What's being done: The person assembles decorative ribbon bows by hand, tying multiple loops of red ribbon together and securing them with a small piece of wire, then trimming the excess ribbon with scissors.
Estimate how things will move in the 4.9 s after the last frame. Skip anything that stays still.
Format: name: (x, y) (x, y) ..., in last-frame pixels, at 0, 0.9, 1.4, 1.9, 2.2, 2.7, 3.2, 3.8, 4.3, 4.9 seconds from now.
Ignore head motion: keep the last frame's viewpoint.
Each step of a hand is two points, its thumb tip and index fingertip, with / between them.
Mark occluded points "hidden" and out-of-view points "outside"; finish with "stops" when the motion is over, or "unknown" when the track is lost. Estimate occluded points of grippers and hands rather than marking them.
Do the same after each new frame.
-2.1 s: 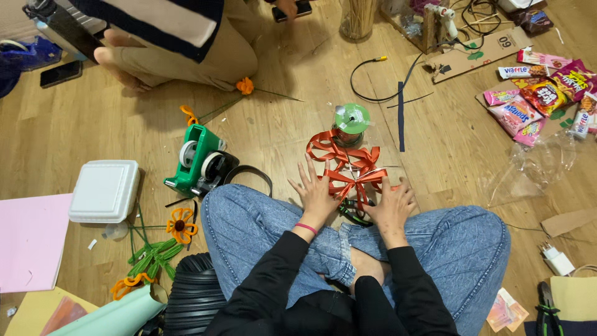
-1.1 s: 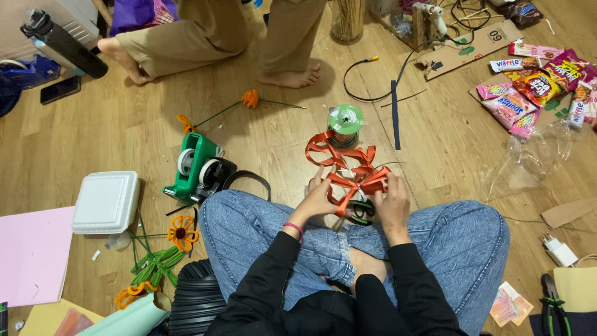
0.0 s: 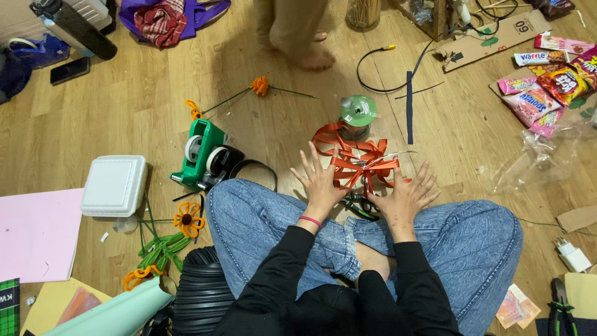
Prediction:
red ribbon bow: (364, 169) (370, 185) (364, 176) (363, 174) (366, 172) (369, 174) (365, 179) (388, 188) (426, 206) (424, 203)
left hand: (347, 193)/(338, 147) (376, 214)/(358, 161) (365, 198)/(345, 160) (347, 196)/(335, 147) (353, 200)/(337, 150) (357, 203)/(344, 149) (352, 212)/(342, 155) (377, 229)/(378, 202) (347, 187)/(344, 181) (393, 226)/(392, 215)
right hand: (366, 196)/(396, 171) (371, 193)/(392, 176) (372, 189)/(389, 169) (369, 198)/(393, 173) (368, 193)/(397, 174) (375, 194)/(401, 173) (380, 195)/(394, 174) (393, 188)/(423, 155) (437, 188)/(415, 171) (422, 183)/(410, 173)

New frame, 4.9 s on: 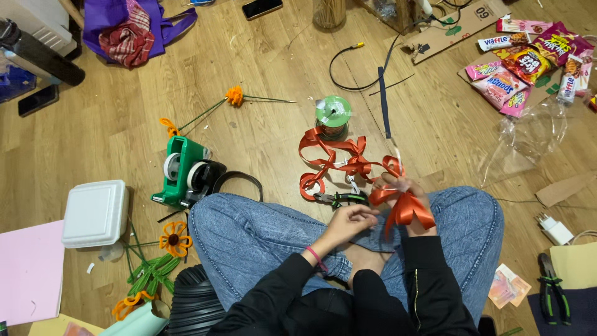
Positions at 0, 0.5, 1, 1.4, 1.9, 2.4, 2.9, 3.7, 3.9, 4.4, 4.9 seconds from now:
red ribbon bow: (404, 196) (396, 193) (379, 214) (362, 194) (374, 191) (368, 181) (365, 175) (357, 185) (357, 181) (361, 180) (365, 179)
left hand: (377, 222)/(375, 212) (373, 223)/(373, 216) (366, 211)/(365, 198) (345, 195)/(350, 187) (350, 185)/(354, 173) (341, 189)/(342, 195) (358, 196)/(353, 186) (351, 183)/(341, 183) (351, 182)/(336, 176) (347, 182)/(334, 174) (349, 192)/(348, 190)
right hand: (400, 177)/(388, 168) (401, 166)/(394, 170) (374, 179)/(355, 184) (360, 198)/(362, 185) (368, 202)/(364, 185) (373, 189)/(381, 178) (366, 181)/(376, 174) (358, 193)/(360, 182) (357, 184)/(360, 173) (362, 178)/(360, 175) (371, 179)/(367, 176)

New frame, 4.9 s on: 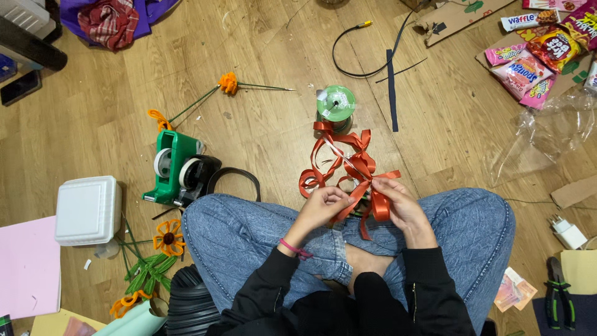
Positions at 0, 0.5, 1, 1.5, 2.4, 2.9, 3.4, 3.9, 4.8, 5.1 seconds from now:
red ribbon bow: (369, 184) (373, 186) (374, 179) (369, 180) (365, 156) (362, 156) (358, 158) stops
left hand: (351, 200)/(350, 197) (352, 200)/(353, 194) (354, 211)/(352, 200) (359, 215)/(360, 211) (351, 199)/(351, 195) (347, 193)/(346, 188) (342, 188)/(342, 183) stops
right hand: (376, 183)/(372, 179) (378, 182)/(374, 182) (382, 173)/(381, 172) (372, 171)/(378, 170) (366, 145)/(371, 142) (360, 213)/(362, 203) (335, 208)/(343, 202) (341, 205)/(347, 201) (356, 205)/(367, 192) (358, 201)/(367, 186)

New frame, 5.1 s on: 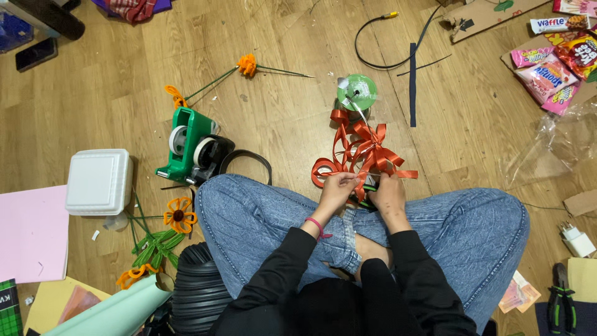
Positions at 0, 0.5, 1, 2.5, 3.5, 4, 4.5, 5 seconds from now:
red ribbon bow: (375, 148) (375, 149) (375, 150) (378, 156) (367, 164) (367, 164) (364, 163) (370, 162)
black-handled scissors: (371, 184) (371, 184) (372, 186) (392, 235) (392, 235) (392, 235) (385, 242) (367, 252)
left hand: (358, 180)/(358, 175) (354, 178)/(354, 173) (358, 181)/(357, 174) (366, 183)/(363, 178) (361, 201)/(346, 181) (361, 201)/(353, 195) (359, 198)/(351, 193) (375, 197)/(372, 195)
right hand: (371, 193)/(382, 180) (358, 202)/(363, 195) (366, 195)/(384, 188) (394, 248)/(390, 263) (400, 238)/(403, 266) (402, 239)/(403, 267) (401, 251)/(394, 274) (375, 259)/(365, 263)

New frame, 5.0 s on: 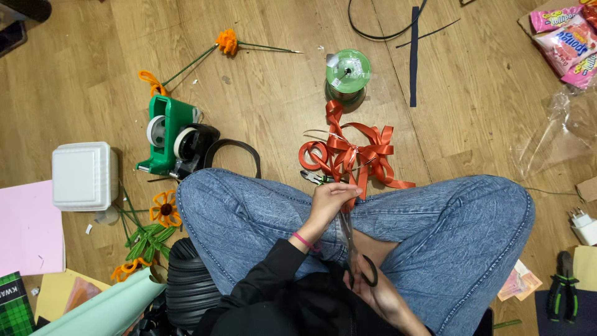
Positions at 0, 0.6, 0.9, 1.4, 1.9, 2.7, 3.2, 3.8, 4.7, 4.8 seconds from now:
black-handled scissors: (353, 247) (356, 237) (358, 235) (358, 232) (358, 230) (360, 230) (359, 230) (360, 232) (354, 237) (354, 238)
left hand: (361, 191)/(359, 188) (353, 189)/(363, 188) (353, 191)/(364, 188) (353, 197)/(362, 183) (350, 200)/(359, 184) (350, 202)/(359, 186) (348, 202)/(358, 187) (345, 200)/(357, 188) (348, 198)/(347, 190) (349, 198)/(347, 190)
right hand: (361, 255)/(352, 258) (363, 243)/(344, 253) (361, 241)/(342, 260) (356, 239)/(344, 265) (355, 238)/(346, 265) (355, 240)/(350, 261) (354, 241)/(351, 262) (355, 241)/(352, 263) (348, 248)/(350, 267) (348, 249)/(350, 266)

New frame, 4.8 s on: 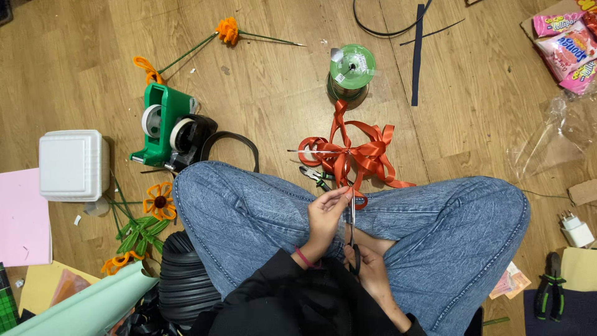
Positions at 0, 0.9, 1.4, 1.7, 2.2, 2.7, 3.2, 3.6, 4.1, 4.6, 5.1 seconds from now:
red ribbon bow: (351, 152) (349, 152) (348, 151) (348, 152) (348, 151) (348, 151) (349, 152) (349, 151) (347, 151) (344, 147) (354, 107)
black-handled scissors: (353, 235) (354, 232) (354, 231) (354, 231) (356, 227) (357, 227) (358, 227) (359, 226) (373, 217) (480, 230) (477, 230)
left hand: (349, 196)/(348, 188) (348, 194)/(347, 185) (349, 194)/(347, 186) (349, 195)/(348, 186) (351, 196)/(350, 187) (351, 196)/(350, 187) (352, 197)/(351, 188) (353, 198)/(352, 189) (348, 199)/(350, 190) (330, 152)/(320, 142) (349, 112)/(349, 105)
right hand: (347, 246)/(347, 263) (347, 244)/(353, 263) (346, 244)/(352, 262) (347, 243)/(352, 261) (348, 239)/(344, 234) (349, 239)/(345, 234) (349, 239)/(347, 243) (352, 237)/(346, 236) (364, 233)/(361, 237) (474, 254)/(494, 253) (519, 243)/(552, 239)

